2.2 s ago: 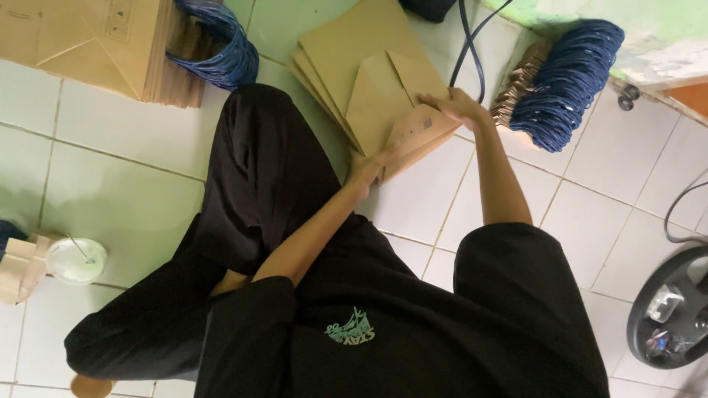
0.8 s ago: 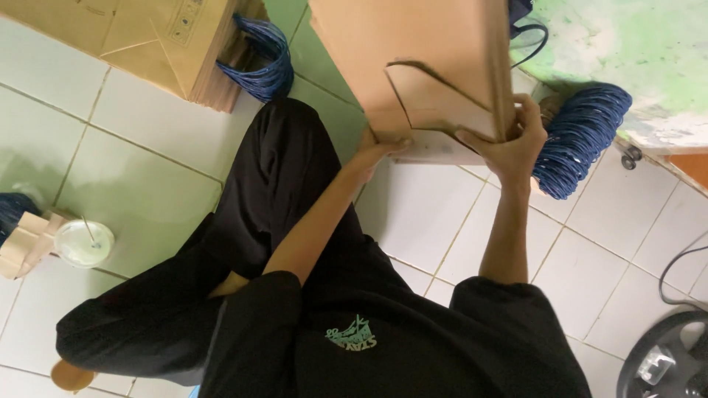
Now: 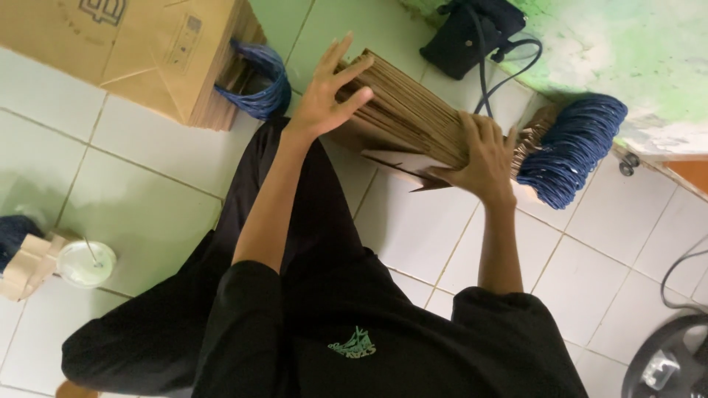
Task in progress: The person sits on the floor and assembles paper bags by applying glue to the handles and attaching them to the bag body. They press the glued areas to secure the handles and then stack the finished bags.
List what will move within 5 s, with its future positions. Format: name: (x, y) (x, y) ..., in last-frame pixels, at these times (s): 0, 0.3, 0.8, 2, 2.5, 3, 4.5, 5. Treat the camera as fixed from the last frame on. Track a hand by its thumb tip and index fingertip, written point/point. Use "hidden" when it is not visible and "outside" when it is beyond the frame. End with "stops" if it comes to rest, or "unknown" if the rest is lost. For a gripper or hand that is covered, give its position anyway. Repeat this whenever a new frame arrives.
stack of brown paper bags with unfolded bottoms: (400, 119) (393, 122) (426, 140) (433, 140) (438, 141) (438, 141) (415, 126) (360, 16)
left hand: (368, 95)/(372, 57) (367, 112)/(366, 71) (361, 128)/(385, 95) (372, 111)/(385, 78) (375, 111)/(385, 76) (371, 108)/(380, 77) (402, 87)/(410, 45) unknown
right hand: (425, 172)/(460, 111) (409, 168)/(443, 115) (501, 177)/(538, 138) (517, 160)/(506, 123) (484, 204)/(496, 177) (445, 216)/(507, 160) (457, 154)/(496, 127) (409, 108)/(398, 83)

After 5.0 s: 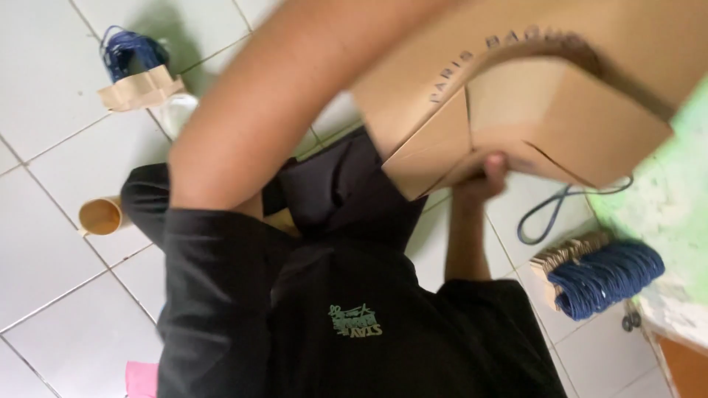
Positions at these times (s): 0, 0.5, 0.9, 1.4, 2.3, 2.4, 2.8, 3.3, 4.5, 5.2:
stack of brown paper bags with unfolded bottoms: (520, 77) (252, 51) (231, 66) (224, 62) (236, 52) stops
tall stack of printed paper bags with blue handles: (381, 12) (381, 12) (381, 12) (381, 12) (381, 12) (379, 28) (364, 21) (362, 17) (456, 61) (458, 53)
right hand: (496, 169)/(497, 146) (283, 88)/(286, 65) (283, 109)/(282, 98) (278, 93)/(282, 88) (452, 51)/(460, 41) (489, 25)/(485, 26) (473, 36)/(432, 47) (471, 44)/(447, 43) (544, 88)/(531, 84) (425, 137)/(429, 119)

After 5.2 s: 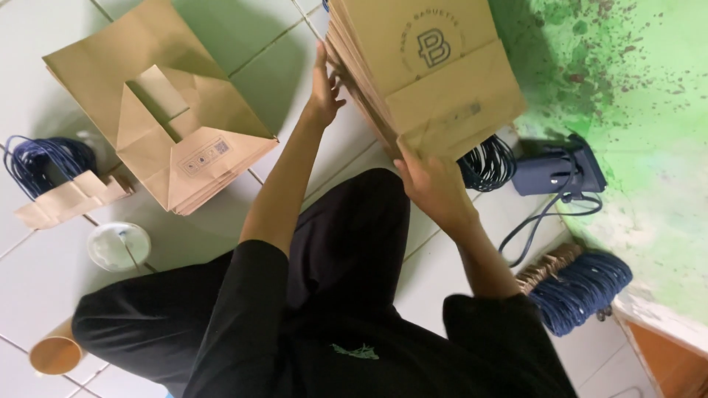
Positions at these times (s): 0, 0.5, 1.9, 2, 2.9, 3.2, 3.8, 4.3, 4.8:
tall stack of printed paper bags with blue handles: (426, 66) (441, 65) (450, 74) (452, 76) (440, 68) (447, 71) (447, 64) (466, 59) (463, 50)
left hand: (318, 45)/(323, 56) outside (365, 51)/(364, 33) (368, 64)/(374, 31) (362, 61)/(347, 78) (376, 60)/(357, 77) (373, 56)/(354, 76) (395, 51)/(373, 70) (376, 23)/(356, 37)
right hand: (400, 161)/(402, 138) (425, 159)/(491, 121) (431, 169)/(471, 140) (433, 171)/(471, 140) (364, 146)/(372, 140) (366, 138)/(378, 134) (367, 134)/(378, 129) (383, 128)/(398, 122) (396, 126)/(391, 116)

